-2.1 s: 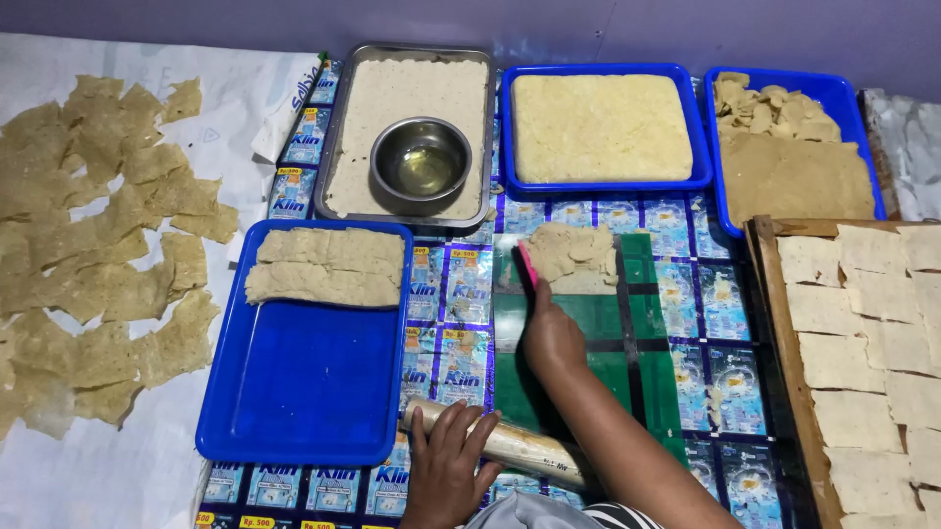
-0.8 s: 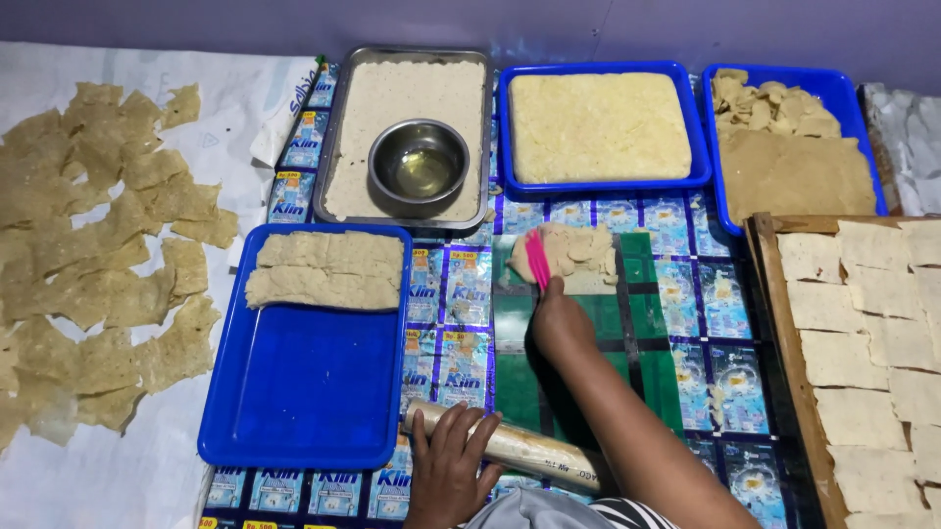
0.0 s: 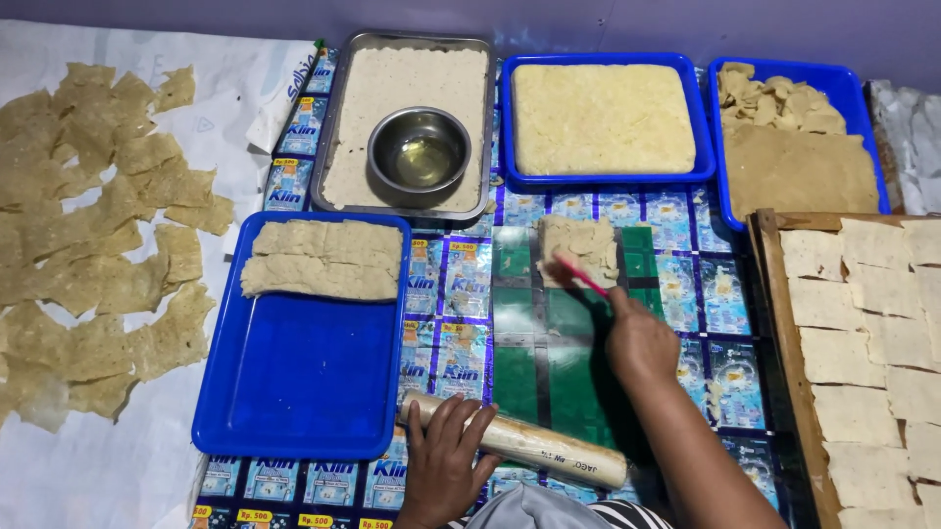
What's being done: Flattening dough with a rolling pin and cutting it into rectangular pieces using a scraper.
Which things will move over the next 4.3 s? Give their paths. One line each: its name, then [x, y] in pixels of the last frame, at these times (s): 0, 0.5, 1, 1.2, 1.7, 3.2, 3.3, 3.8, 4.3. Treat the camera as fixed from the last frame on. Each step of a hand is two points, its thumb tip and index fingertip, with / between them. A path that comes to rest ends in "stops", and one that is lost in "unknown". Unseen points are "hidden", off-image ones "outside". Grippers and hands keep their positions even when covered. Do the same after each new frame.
wooden rolling pin: [513, 439] [513, 436] [570, 329] [573, 264] [572, 275] [574, 279] [574, 285] [578, 244] [573, 275]
pink plastic scraper: [603, 292] [691, 315] stops
small piece of pale dough: [578, 253] [574, 254] [574, 254] [574, 240] [570, 248] [573, 255] [575, 250] [575, 267] [570, 270]
left hand: [497, 457]/[491, 408] [465, 443]/[458, 386] [537, 354]/[528, 307] [550, 287]/[535, 244] [529, 247]/[521, 251] [532, 253]/[519, 224] [544, 283]/[526, 260] [537, 214]/[524, 227] [532, 246]/[520, 254]
right hand: [620, 312]/[614, 302] [700, 339]/[696, 315] [624, 305]/[645, 319] [622, 232]/[639, 248] [622, 255]/[626, 257] [621, 249]/[628, 226] [615, 280]/[627, 273] [625, 225]/[633, 231] [625, 260]/[632, 263]

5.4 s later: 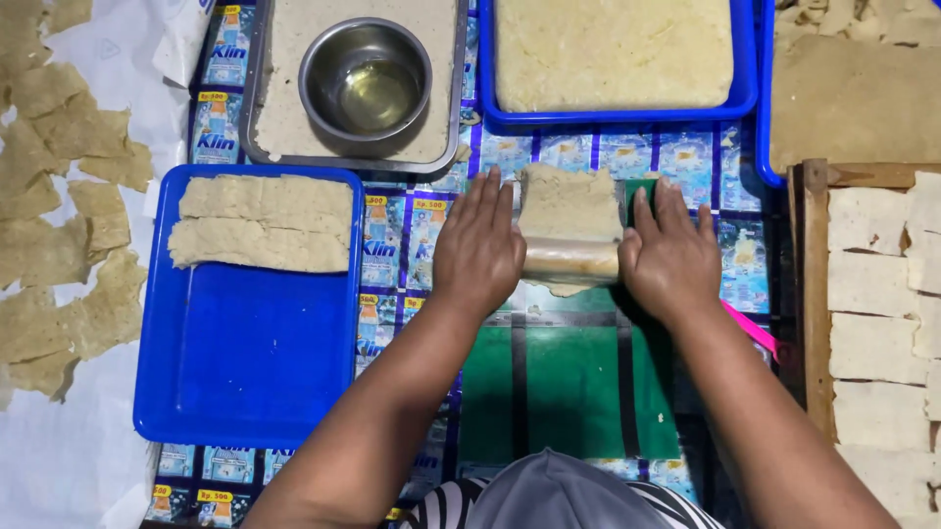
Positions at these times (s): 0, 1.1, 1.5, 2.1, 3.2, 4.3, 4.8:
wooden rolling pin: [569, 260] [567, 286] [566, 298] [564, 306] [514, 254] stops
pink plastic scraper: [732, 314] [732, 314] [732, 314] [732, 314] [648, 324] [628, 310] [685, 296]
small piece of pale dough: [569, 226] [562, 244] [562, 260] [564, 264] [563, 275] stops
left hand: [513, 229]/[508, 184] [504, 253]/[502, 204] [512, 271]/[505, 224] [526, 300]/[516, 258] [475, 285]/[453, 254] stops
right hand: [632, 235]/[640, 191] [621, 245]/[629, 208] [629, 260]/[633, 215] [614, 291]/[628, 248] [655, 336]/[637, 321] [633, 335]/[628, 312] [680, 320]/[687, 292]

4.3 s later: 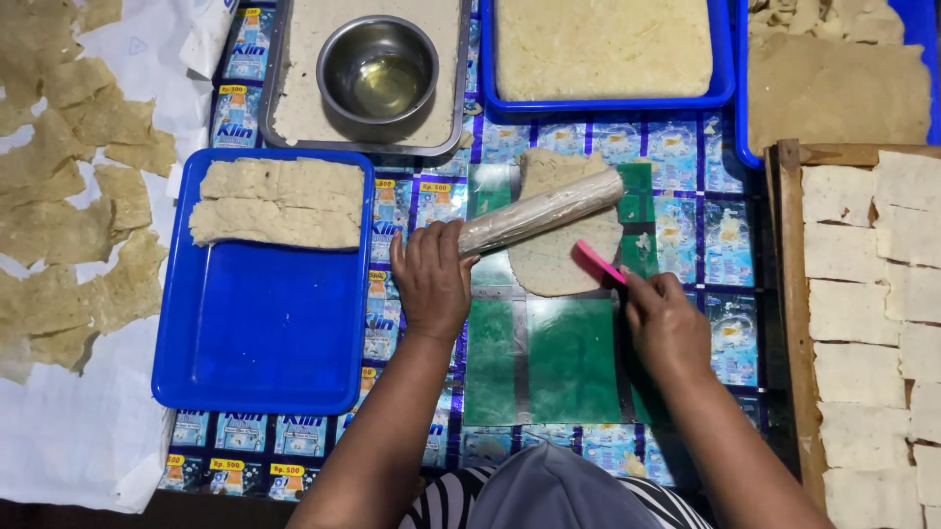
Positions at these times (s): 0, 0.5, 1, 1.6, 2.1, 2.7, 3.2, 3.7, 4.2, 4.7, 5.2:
wooden rolling pin: [516, 222] [514, 221] [547, 267] [549, 268] [552, 233] [555, 194] [560, 200] [554, 238] [555, 239] [553, 252] [543, 283]
pink plastic scraper: [623, 281] [677, 268] [668, 232] [679, 266] stops
small piece of pale dough: [565, 232] [565, 232] [565, 232] [557, 204] [555, 206] [557, 215] [562, 211] [555, 208] [556, 201] [554, 219] [551, 225]
left hand: [480, 254]/[458, 221] [479, 255]/[457, 222] [507, 281]/[500, 242] [510, 272]/[500, 232] [508, 199]/[496, 171] [514, 167]/[490, 179] [502, 138]/[493, 102] [500, 214]/[493, 179] [494, 199]/[488, 158] [497, 209]/[489, 175] [493, 310]/[496, 276]
right hand: [629, 303]/[624, 280] [673, 289]/[679, 262] [634, 224]/[634, 205] [611, 256]/[625, 212] [601, 182]/[614, 156] [617, 151]/[631, 180] [613, 133]/[628, 108] [612, 210]/[616, 174] [610, 184]/[630, 153] [603, 199]/[613, 163] [608, 293]/[624, 246]

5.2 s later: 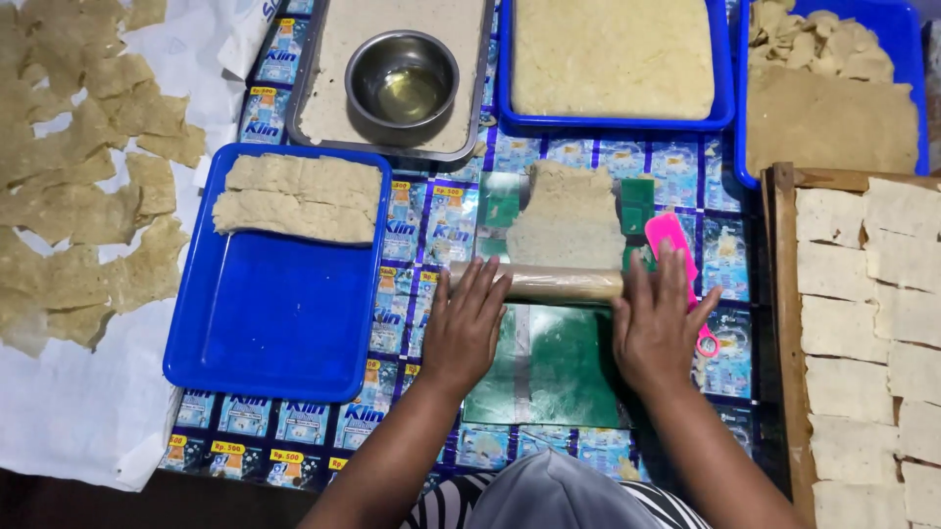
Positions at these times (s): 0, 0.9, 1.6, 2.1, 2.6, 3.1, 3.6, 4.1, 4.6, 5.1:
wooden rolling pin: [556, 284] [558, 208] [564, 253] [559, 290] [539, 383] [539, 388] [536, 386] stops
pink plastic scraper: [684, 272] [684, 272] [684, 272] [684, 272] [688, 267] [694, 262] [697, 279] [702, 241] [722, 253] [697, 238]
left hand: [506, 307]/[512, 274] [516, 155]/[503, 113] [528, 175]/[517, 143] [541, 307]/[528, 249] [496, 386]/[501, 351] [503, 390]/[490, 350] [501, 387]/[491, 348] [497, 383]/[489, 347] stops
right hand: [617, 296]/[634, 252] [601, 153]/[625, 117] [623, 168]/[646, 140] [607, 274]/[627, 236] [674, 282]/[687, 258] [692, 276]/[705, 249] [691, 293]/[702, 269] [688, 236]/[693, 230] [693, 256]/[691, 244] [668, 243]/[667, 230]

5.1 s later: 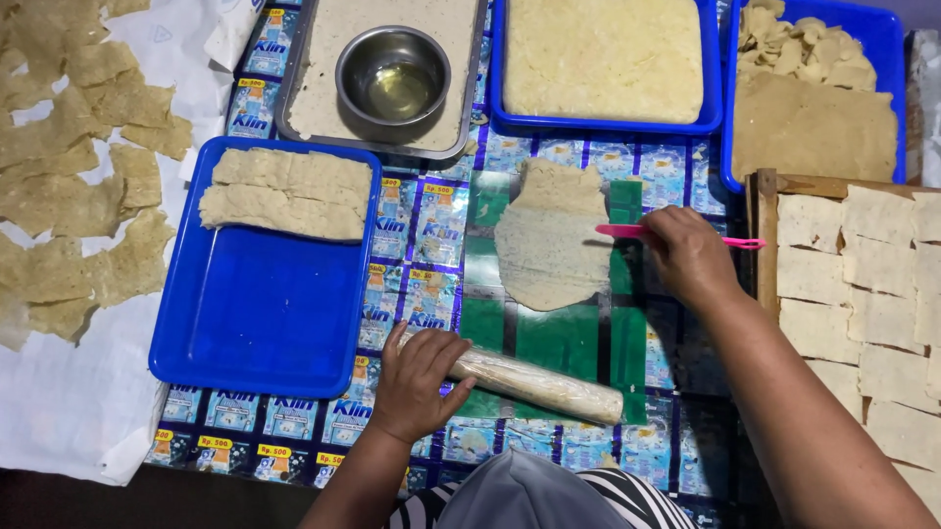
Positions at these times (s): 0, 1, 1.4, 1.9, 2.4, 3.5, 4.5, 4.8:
pink plastic scraper: [676, 237] [669, 241] [670, 250] [673, 252] [664, 250] [568, 246] [694, 303] [676, 300]
right hand: [648, 242]/[647, 229] [658, 248]/[654, 241] [654, 256]/[650, 248] [652, 255]/[656, 250] [647, 257]/[641, 247] [544, 254]/[541, 243] [667, 306]/[657, 292] [645, 297]/[642, 299]

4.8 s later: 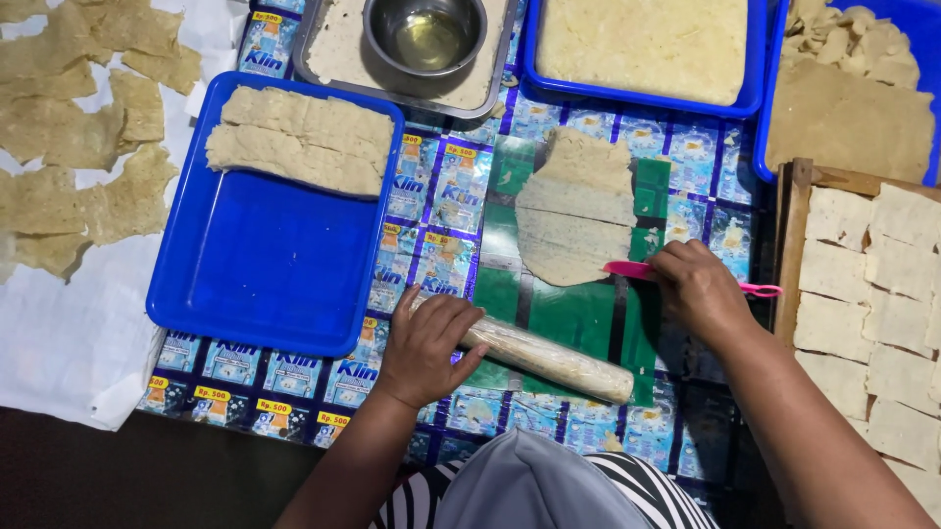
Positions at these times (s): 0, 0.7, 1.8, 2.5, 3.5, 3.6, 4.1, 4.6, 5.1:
wooden rolling pin: [523, 348] [520, 348] [507, 372] [507, 367] [478, 382] [475, 392] [463, 395] stops
pink plastic scraper: [690, 279] [619, 264] [628, 323] [622, 299] [549, 314] [546, 312] [542, 309] [546, 284] [628, 269]
left hand: [487, 344]/[484, 310] [484, 344]/[481, 310] [478, 345]/[469, 326] [478, 340]/[469, 323] [460, 344]/[455, 336] [459, 348]/[453, 346] [450, 360]/[450, 354] [452, 355]/[450, 349] [447, 354]/[449, 347]
right hand: [657, 274]/[654, 276] [595, 267]/[593, 264] [628, 303]/[641, 306] [622, 280]/[634, 280] [547, 292]/[561, 298] [545, 290]/[558, 297] [543, 285]/[554, 292] [544, 263]/[558, 265] [625, 271]/[632, 271]

